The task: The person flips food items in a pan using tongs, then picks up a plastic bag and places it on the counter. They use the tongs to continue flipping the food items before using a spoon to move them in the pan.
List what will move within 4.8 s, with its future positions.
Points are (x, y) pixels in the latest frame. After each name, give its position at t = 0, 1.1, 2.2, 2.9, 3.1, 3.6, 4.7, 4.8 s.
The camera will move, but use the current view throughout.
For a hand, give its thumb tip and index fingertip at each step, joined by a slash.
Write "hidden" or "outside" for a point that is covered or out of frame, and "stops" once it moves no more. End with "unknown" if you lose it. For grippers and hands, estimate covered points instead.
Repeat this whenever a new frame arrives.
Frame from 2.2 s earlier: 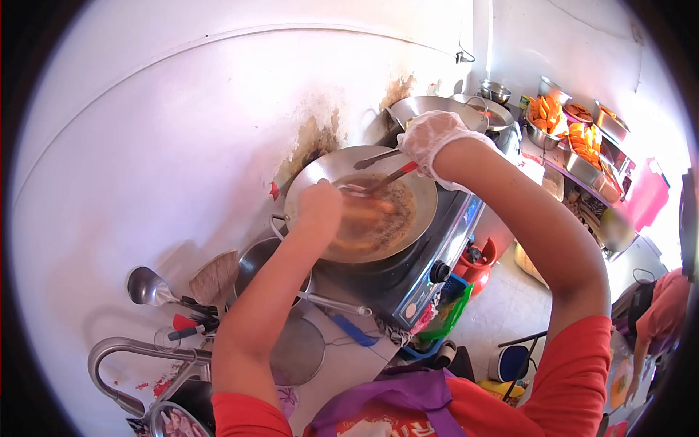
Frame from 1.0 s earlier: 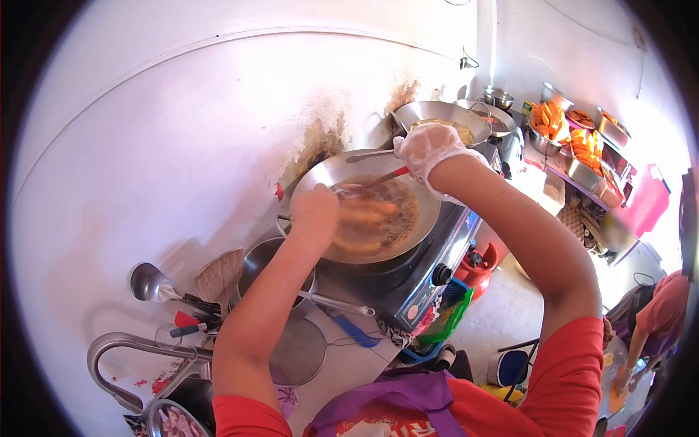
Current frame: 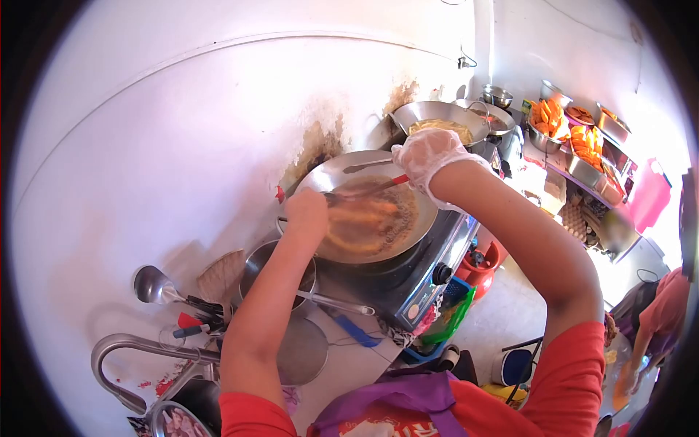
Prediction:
metal tongs with red handles: (390, 172) (401, 163) (413, 165) (429, 176) (428, 172) (427, 185) stops
metal spoon: (328, 194) hidden hidden (335, 179) (346, 184) (338, 177) stops
flat pink slice of meat: (347, 194) (357, 183) (368, 186) stops
left hand: (314, 207)/(313, 207) (331, 198)/(328, 197) (332, 191)/(331, 194) (322, 188)/(322, 189) (331, 194)/(333, 192) (329, 187)/(329, 188) (327, 182)/(331, 176) (327, 185)/(332, 178)
right hand: (418, 168)/(414, 159) (423, 171)/(423, 153) (437, 180)/(439, 160) (448, 173)/(455, 166) (457, 169)/(455, 160) (457, 182)/(449, 169) (457, 185)/(440, 170) (456, 183)/(441, 169)

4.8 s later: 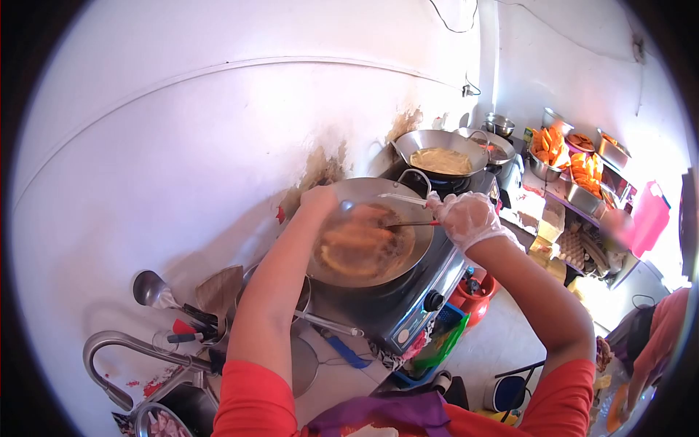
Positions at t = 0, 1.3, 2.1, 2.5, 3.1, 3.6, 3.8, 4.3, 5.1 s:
metal tongs with red handles: (422, 213) (432, 215) (424, 217) (417, 214) (406, 205) (390, 200) (392, 199) (399, 197) (402, 196)
metal spoon: (341, 204) (354, 221) (346, 222) (344, 223) (343, 218) (336, 215) stops
flat pink slice of meat: (369, 213) (371, 215) (368, 216) (368, 214) (364, 211) (357, 206) stops
left hand: (327, 209)/(332, 203) (349, 233)/(352, 227) (338, 235)/(343, 225) (337, 238)/(342, 227) (339, 234)/(341, 223) (333, 230)/(333, 221) (331, 231)/(331, 223) (333, 228)/(335, 211) (337, 230)/(336, 213)
right hand: (449, 213)/(436, 199) (457, 216)/(446, 198) (456, 218)/(440, 201) (446, 213)/(430, 197) (428, 204)/(419, 192) (408, 199)/(403, 190) (412, 197)/(407, 188) (419, 194)/(415, 183) (420, 192)/(417, 183)

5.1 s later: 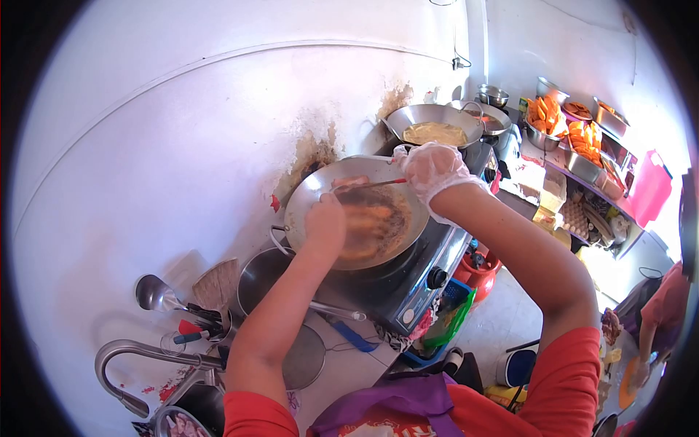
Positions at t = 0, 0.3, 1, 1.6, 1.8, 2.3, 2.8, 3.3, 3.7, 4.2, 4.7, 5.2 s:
metal tongs with red handles: (393, 173) (393, 172) (393, 173) (387, 173) (390, 173) (390, 172) (393, 173) (396, 173) (396, 173) (405, 175) (396, 181) (420, 166)
metal spoon: (333, 193) (335, 191) (338, 190) (335, 189) (336, 190) (334, 192) (325, 193) (328, 189) (332, 192) (332, 197) (298, 221) (295, 237)
flat pink slice of meat: (351, 182) (351, 183) (352, 185) (350, 185) (347, 184) (346, 180) (346, 178) (345, 180) (347, 181) (346, 185) (333, 206) (333, 206)
left hand: (331, 213)/(329, 196) (334, 207)/(330, 194) (337, 202)/(333, 200) (338, 201)/(333, 199) (337, 199)/(331, 200) (331, 211)/(328, 192) (323, 214)/(322, 193) (327, 211)/(326, 188) (329, 212)/(328, 196) (327, 214)/(325, 201) (295, 242)/(293, 216) (293, 281)/(289, 250)
right hand: (412, 167)/(408, 158) (416, 170)/(412, 165) (410, 168)/(408, 162) (403, 174)/(401, 167) (411, 170)/(405, 167) (413, 173)/(404, 159) (416, 172)/(416, 166) (422, 172)/(419, 164) (420, 172)/(417, 165) (427, 172)/(424, 163) (424, 176)/(405, 161) (450, 162)/(432, 144)

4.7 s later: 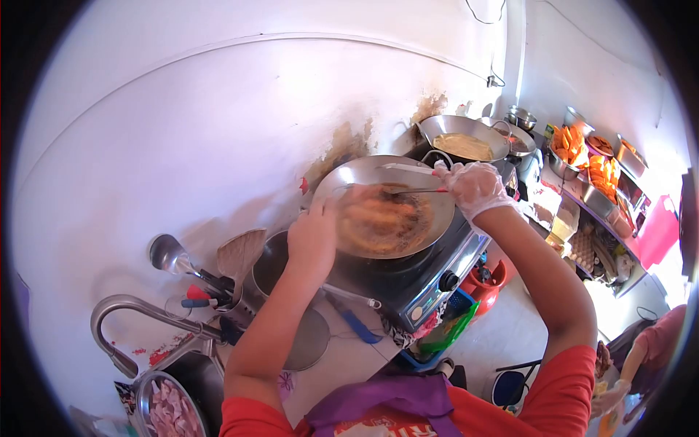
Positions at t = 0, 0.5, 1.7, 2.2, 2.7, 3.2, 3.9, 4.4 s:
metal tongs with red handles: (429, 181) (452, 171) (467, 196) (468, 188) (489, 189) (464, 183) (443, 191) (453, 204)
metal spoon: (331, 203) (327, 218) (339, 229) (336, 235) (341, 237) (358, 237) (360, 232) (353, 232)
orange sausage: (388, 208) (388, 208) (388, 208) (391, 195) (401, 198) (400, 195) (400, 195) (409, 194)
orange sausage: (376, 217) (376, 217) (376, 217) (385, 207) (396, 209) (394, 212) (390, 206) (396, 213)
curved golden fried strip: (366, 244) (366, 244) (366, 244) (366, 244) (395, 243) (397, 237) stops
left hand: (325, 223)/(327, 198) (318, 260)/(319, 229) (331, 272)/(330, 243) (328, 277)/(327, 250) (332, 279)/(332, 253) (345, 274)/(351, 247) (345, 270)/(351, 244) (341, 272)/(344, 245)
right hand: (455, 181)/(440, 164) (480, 172)/(466, 153) (497, 208)/(487, 180) (495, 199)/(487, 170) (524, 179)/(507, 166) (497, 184)/(482, 165) (472, 194)/(456, 173) (491, 206)/(471, 188)

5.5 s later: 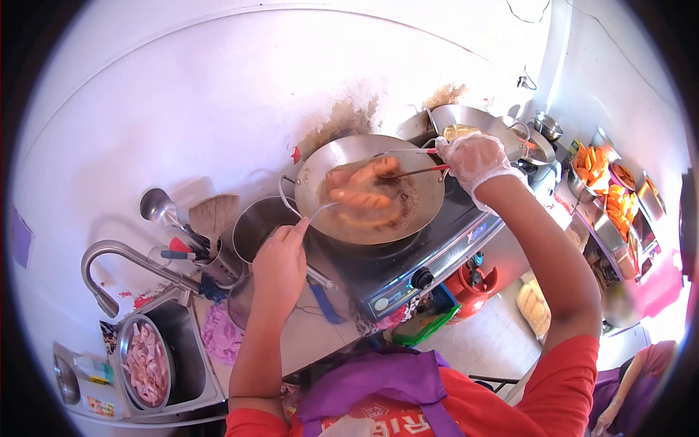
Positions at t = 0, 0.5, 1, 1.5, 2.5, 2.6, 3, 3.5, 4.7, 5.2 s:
metal tongs with red handles: (428, 161) (439, 188) (448, 176) (434, 184) (409, 197) (417, 195) (453, 183) (446, 174) (416, 206) (431, 207)
metal spoon: (317, 211) (311, 210) (311, 211) (317, 212) (304, 204) (298, 206) (303, 207) (297, 205) (306, 206) (294, 211)
orange sausage: (372, 172) (376, 174) (377, 173) (372, 173) (351, 179) stops
orange sausage: (360, 199) (360, 199) (360, 199) (360, 199) (359, 197) (363, 196) (391, 167) (391, 171) (384, 180) (384, 180)
curved golden fried strip: (363, 222) (363, 222) (377, 221) stops
left hand: (298, 247)/(305, 221) (294, 248)/(300, 221) (288, 245)/(297, 223) (298, 249)/(305, 223) (284, 241)/(290, 215) (280, 242)/(285, 217) (286, 241)/(293, 216) (279, 240)/(285, 215) (286, 242)/(293, 217) (274, 249)/(280, 222)
right hand: (458, 156)/(451, 146) (472, 185)/(462, 173) (480, 181)/(471, 162) (455, 197)/(457, 178) (439, 205)/(438, 184) (449, 206)/(448, 183) (474, 204)/(481, 182) (465, 195)/(475, 171) (431, 220)/(437, 197) (454, 227)/(457, 195)

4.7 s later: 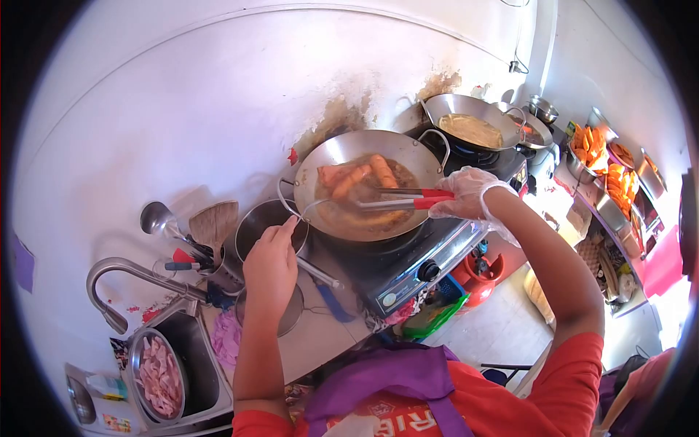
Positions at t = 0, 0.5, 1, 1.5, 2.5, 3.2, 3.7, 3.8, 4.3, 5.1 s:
metal tongs with red handles: (417, 199) (432, 199) (421, 187) (426, 202) (430, 187) (431, 191) (440, 194) (440, 194) (448, 192) (480, 185)
metal spoon: (306, 208) (294, 213) (290, 215) (286, 216) (321, 201) (326, 208) (344, 186) (342, 186) (356, 189) (375, 193)
curved golden fried strip: (379, 220) (379, 220) (379, 220) (379, 220) (379, 220) (379, 220) (379, 220) (379, 220) (379, 220) (401, 213)
right hand: (433, 212)/(437, 189) (457, 218)/(457, 185) (447, 199)/(453, 190) (456, 213)/(455, 196) (466, 200)/(459, 171) (471, 204)/(452, 172) (475, 205)/(461, 175) (476, 204)/(461, 176) (483, 208)/(468, 175) (509, 212)/(509, 173)

